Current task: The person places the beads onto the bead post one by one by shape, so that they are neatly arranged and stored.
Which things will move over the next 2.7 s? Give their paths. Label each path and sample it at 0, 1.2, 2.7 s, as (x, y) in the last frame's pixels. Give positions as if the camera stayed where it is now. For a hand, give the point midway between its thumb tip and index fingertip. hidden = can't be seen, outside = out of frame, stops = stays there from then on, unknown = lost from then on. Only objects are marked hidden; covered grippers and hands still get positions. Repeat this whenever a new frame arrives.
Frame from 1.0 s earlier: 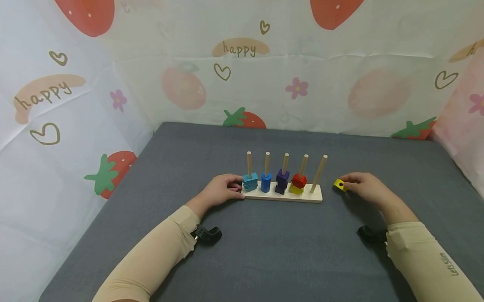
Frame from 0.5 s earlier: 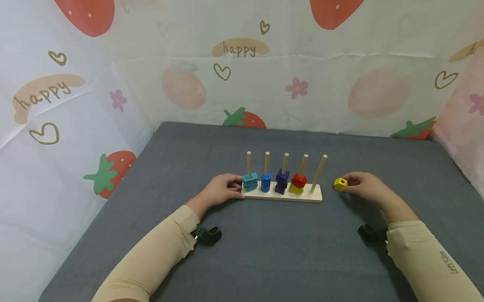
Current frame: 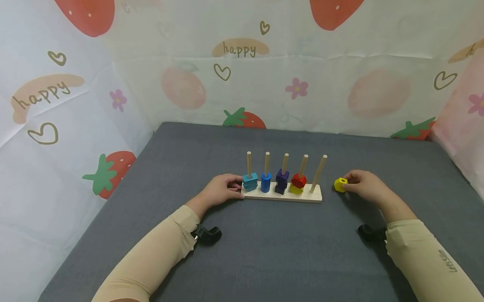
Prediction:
yellow pentagonal wooden bead: (341, 185) (321, 142) (301, 171)
right hand: (331, 182) (313, 143) (297, 168)

